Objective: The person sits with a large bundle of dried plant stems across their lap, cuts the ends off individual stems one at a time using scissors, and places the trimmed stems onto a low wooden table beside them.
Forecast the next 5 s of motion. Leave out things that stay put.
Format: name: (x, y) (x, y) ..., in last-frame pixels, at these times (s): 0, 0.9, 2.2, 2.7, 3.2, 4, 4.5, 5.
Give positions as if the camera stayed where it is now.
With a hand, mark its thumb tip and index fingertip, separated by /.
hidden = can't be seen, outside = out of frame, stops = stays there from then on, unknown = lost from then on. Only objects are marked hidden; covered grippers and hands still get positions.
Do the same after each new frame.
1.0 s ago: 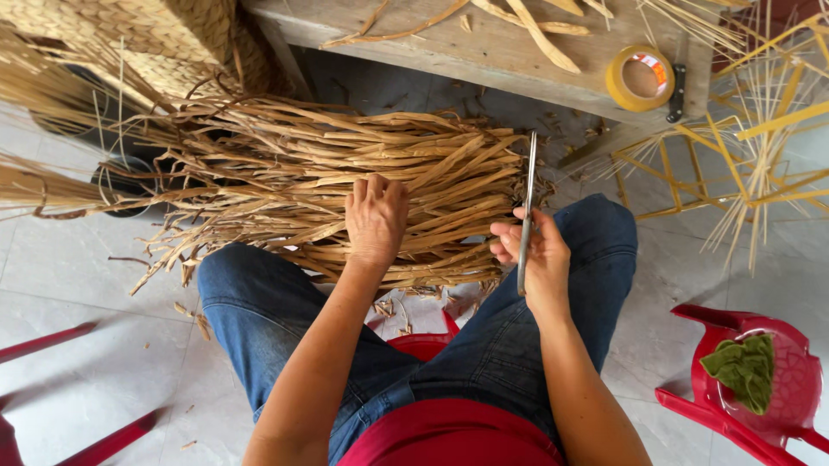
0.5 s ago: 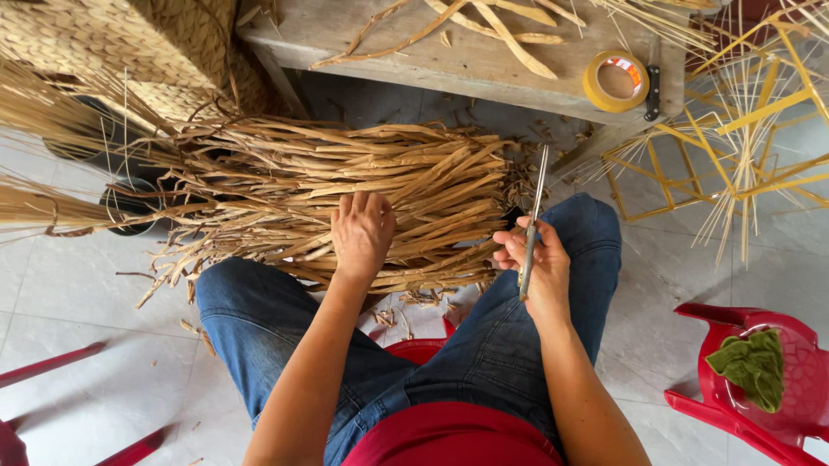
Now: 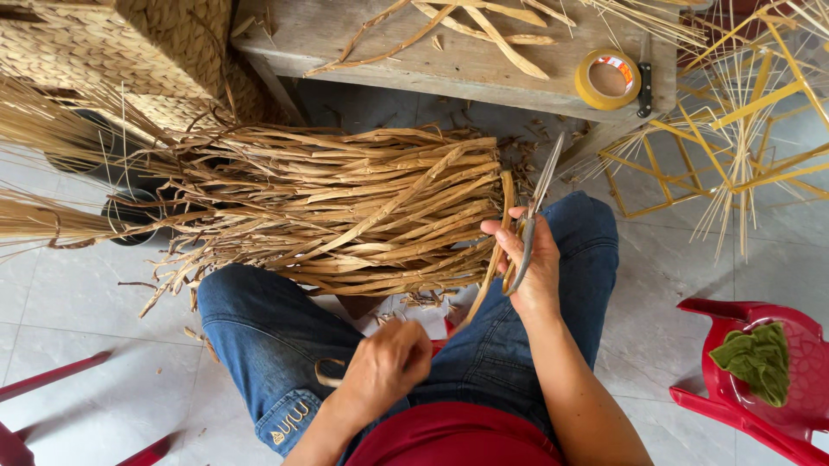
metal scissors: (531, 220) (426, 393) (524, 318) (560, 303) (768, 370) (600, 301) (592, 300) (516, 344)
dried plant stem: (477, 300) (383, 321) (472, 386) (479, 401) (587, 336) (447, 389) (456, 398) (399, 294)
left hand: (426, 352)/(421, 349) (364, 233)/(378, 210) (505, 295)/(503, 288) (532, 304)/(529, 287) (482, 305)/(528, 288) (459, 310)/(475, 329) (499, 331)/(488, 341) (320, 238)/(361, 237)
right hand: (502, 232)/(513, 214) (450, 379)/(433, 367) (488, 352)/(517, 294) (517, 334)/(524, 295) (821, 347)/(810, 338) (574, 340)/(589, 271) (569, 332)/(570, 298) (520, 361)/(522, 335)

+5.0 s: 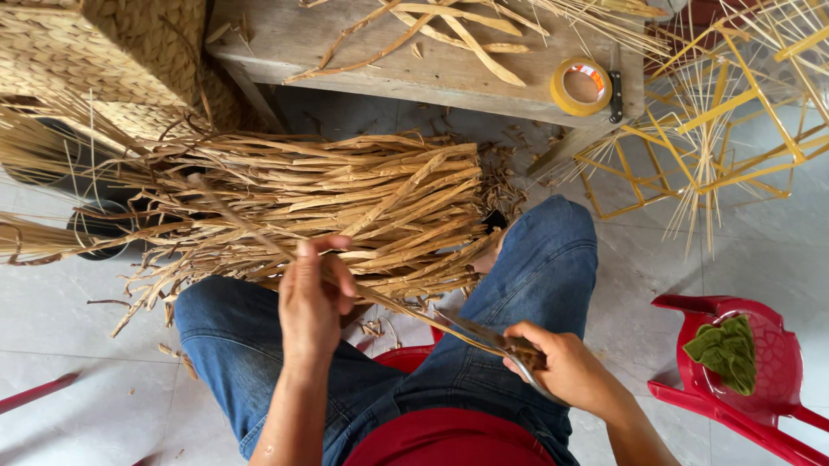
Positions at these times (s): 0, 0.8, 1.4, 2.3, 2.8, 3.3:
metal scissors: (503, 347) (548, 12) (499, 211) (498, 277) (496, 281) (449, 303)
dried plant stem: (386, 302) (458, 163) (529, 28) stops
dried plant stem: (389, 203) (389, 203) (389, 194) (440, 285) (431, 291) (416, 286)
left hand: (304, 247)/(346, 245) (340, 249)/(333, 239) (359, 230)/(353, 218) (440, 307)/(428, 265) (432, 302)/(437, 286) (416, 292)/(418, 278)
right hand: (507, 364)/(508, 338) (524, 20)/(536, 19) (476, 228)/(481, 209) (446, 296)/(470, 251) (444, 300)/(469, 247) (424, 360)/(450, 276)

